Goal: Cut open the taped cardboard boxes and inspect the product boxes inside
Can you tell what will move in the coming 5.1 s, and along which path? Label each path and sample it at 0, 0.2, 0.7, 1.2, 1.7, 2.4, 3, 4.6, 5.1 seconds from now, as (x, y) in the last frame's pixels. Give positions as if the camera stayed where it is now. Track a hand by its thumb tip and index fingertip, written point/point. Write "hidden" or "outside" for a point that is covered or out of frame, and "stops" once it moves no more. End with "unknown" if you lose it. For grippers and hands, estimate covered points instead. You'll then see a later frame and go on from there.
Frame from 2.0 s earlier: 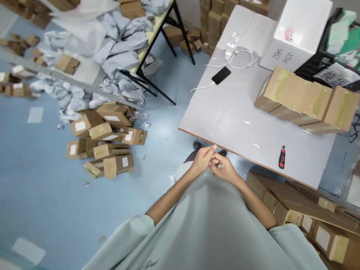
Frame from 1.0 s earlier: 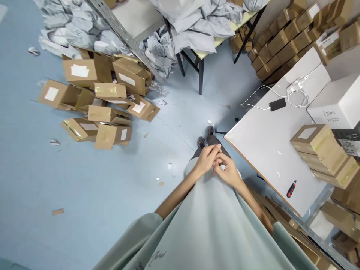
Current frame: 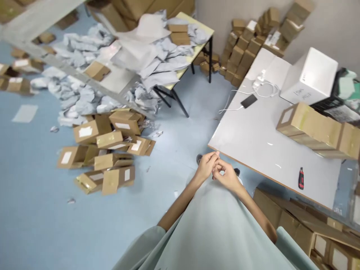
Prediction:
taped cardboard box: (348, 143) (348, 143) (348, 143) (348, 143) (350, 143) (340, 144) (335, 171) (272, 153) (279, 150)
left hand: (221, 151)/(216, 163) (267, 164)/(257, 172) (329, 192)/(313, 193) (337, 182)/(319, 184) (346, 165)/(327, 170) (341, 171)/(323, 177) (339, 167)/(324, 175) (255, 155)/(254, 148) (264, 151)/(257, 147)
right hand: (212, 172)/(213, 171) (253, 179)/(254, 179) (312, 198)/(311, 195) (319, 185)/(316, 184) (330, 151)/(342, 153) (325, 150)/(342, 152) (323, 174)/(338, 183) (279, 168)/(277, 162) (294, 162)/(287, 158)

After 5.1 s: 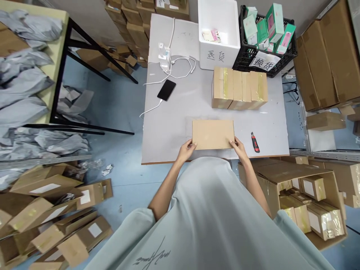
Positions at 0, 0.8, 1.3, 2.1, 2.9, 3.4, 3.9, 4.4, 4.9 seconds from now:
taped cardboard box: (213, 134) (214, 131) (213, 138) (217, 133) (211, 132) (209, 136) (209, 139) (219, 140) (212, 137)
left hand: (198, 143)/(196, 139) (195, 145)/(195, 141) (192, 143)/(192, 139) (197, 148)/(196, 138) (192, 147)/(194, 145) (187, 138)/(188, 134) (185, 138)/(186, 139) (200, 138)/(200, 142) (198, 138)/(195, 135)
right hand: (230, 140)/(229, 136) (236, 144)/(234, 139) (234, 142)/(233, 136) (232, 145)/(230, 145) (229, 145)/(227, 144) (236, 140)/(234, 135) (221, 151)/(223, 142) (234, 146)/(238, 139) (230, 137)/(226, 142)

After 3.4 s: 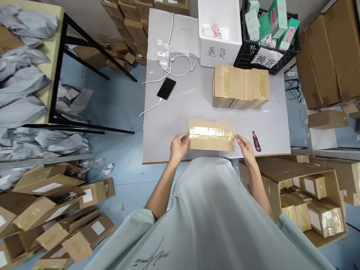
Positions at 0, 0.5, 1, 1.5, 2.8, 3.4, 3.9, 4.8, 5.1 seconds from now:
taped cardboard box: (211, 136) (210, 140) (221, 140) (216, 138) (225, 138) (208, 135) (215, 135) (221, 132) (211, 133)
left hand: (188, 138)/(189, 134) (187, 138)/(188, 138) (201, 138)/(202, 141) (200, 138)/(197, 134) (205, 137)/(204, 140) (189, 135)/(187, 134) (192, 133)/(194, 138) (205, 136)/(204, 130) (190, 134)/(191, 132)
right hand: (237, 140)/(235, 134) (223, 150)/(224, 141) (236, 146)/(240, 138) (232, 137)/(228, 142) (243, 138)/(243, 134) (228, 133)/(224, 134) (237, 132)/(236, 133) (236, 135)/(231, 133) (226, 136)/(224, 132)

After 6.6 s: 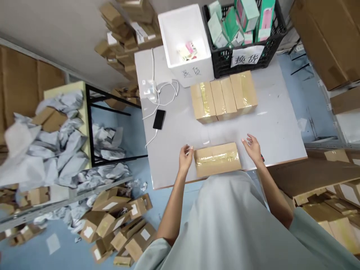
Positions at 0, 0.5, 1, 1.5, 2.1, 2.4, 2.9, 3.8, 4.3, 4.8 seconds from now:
taped cardboard box: (217, 160) (217, 160) (217, 160) (217, 160) (218, 156) (219, 155) (220, 155) stops
taped cardboard box: (203, 102) (205, 101) (226, 95) stops
taped cardboard box: (223, 98) (226, 97) (247, 93) (248, 90) stops
taped cardboard box: (244, 92) (248, 91) (270, 88) (269, 83) stops
red and black utility knife: (262, 158) (262, 158) (262, 158) (262, 158) (254, 146) (248, 145) (202, 167) (198, 168) (205, 164) (214, 159)
left hand: (192, 146)/(189, 144) (201, 115)/(195, 115) (221, 112)/(215, 110) (226, 123)/(217, 118) (207, 160)/(195, 149) (207, 164)/(198, 150) (207, 167)/(202, 149) stops
right hand: (242, 139)/(245, 134) (246, 102)/(251, 101) (270, 99)/(271, 98) (257, 126)/(261, 124) (251, 143)/(251, 141) (247, 133)/(245, 134) (206, 163)/(212, 161) (202, 163)/(209, 157) stops

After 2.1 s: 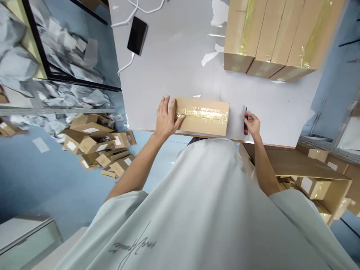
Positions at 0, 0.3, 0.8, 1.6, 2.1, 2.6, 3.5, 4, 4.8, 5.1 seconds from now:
taped cardboard box: (201, 118) (203, 117) (204, 117) (205, 116) (205, 116) (207, 115) (209, 116) (209, 116) (193, 114) (201, 112)
red and black utility knife: (246, 121) (242, 116) (179, 121) (175, 119) (185, 118) (196, 117) (255, 126) (251, 126) (229, 132) (215, 130)
left hand: (186, 117)/(176, 100) (184, 121)/(180, 102) (184, 125)/(185, 102) (186, 124)/(185, 102) (187, 123)/(186, 103) (187, 124)/(186, 102) (198, 110)/(188, 100) (197, 110)/(188, 100) (166, 104)/(167, 99) (175, 103)/(180, 100)
right hand: (244, 118)/(245, 115) (244, 103)/(242, 104) (183, 120)/(192, 120) (179, 118)/(189, 115) (176, 117)/(186, 114) (180, 118)/(189, 116) (237, 124)/(240, 122) (240, 124)/(239, 124) (235, 119)/(231, 120) (221, 115)/(222, 115)

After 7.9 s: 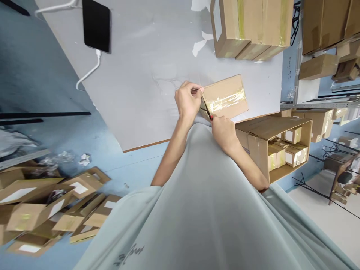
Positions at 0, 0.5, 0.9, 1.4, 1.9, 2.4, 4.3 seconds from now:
red and black utility knife: (210, 116) (243, 108) (247, 102) (243, 95) (243, 96) (243, 99) (248, 93)
left hand: (204, 87)/(202, 89) (225, 87)/(220, 77) (240, 94)/(236, 87) (239, 94)/(235, 87) (239, 96)/(235, 89) (241, 95)/(236, 89) (189, 103)/(187, 98)
right hand: (214, 121)/(211, 122) (243, 109)/(239, 106) (249, 104)/(243, 97) (245, 95)/(241, 89) (247, 100)/(242, 100) (246, 103)/(242, 102) (244, 92)/(241, 93)

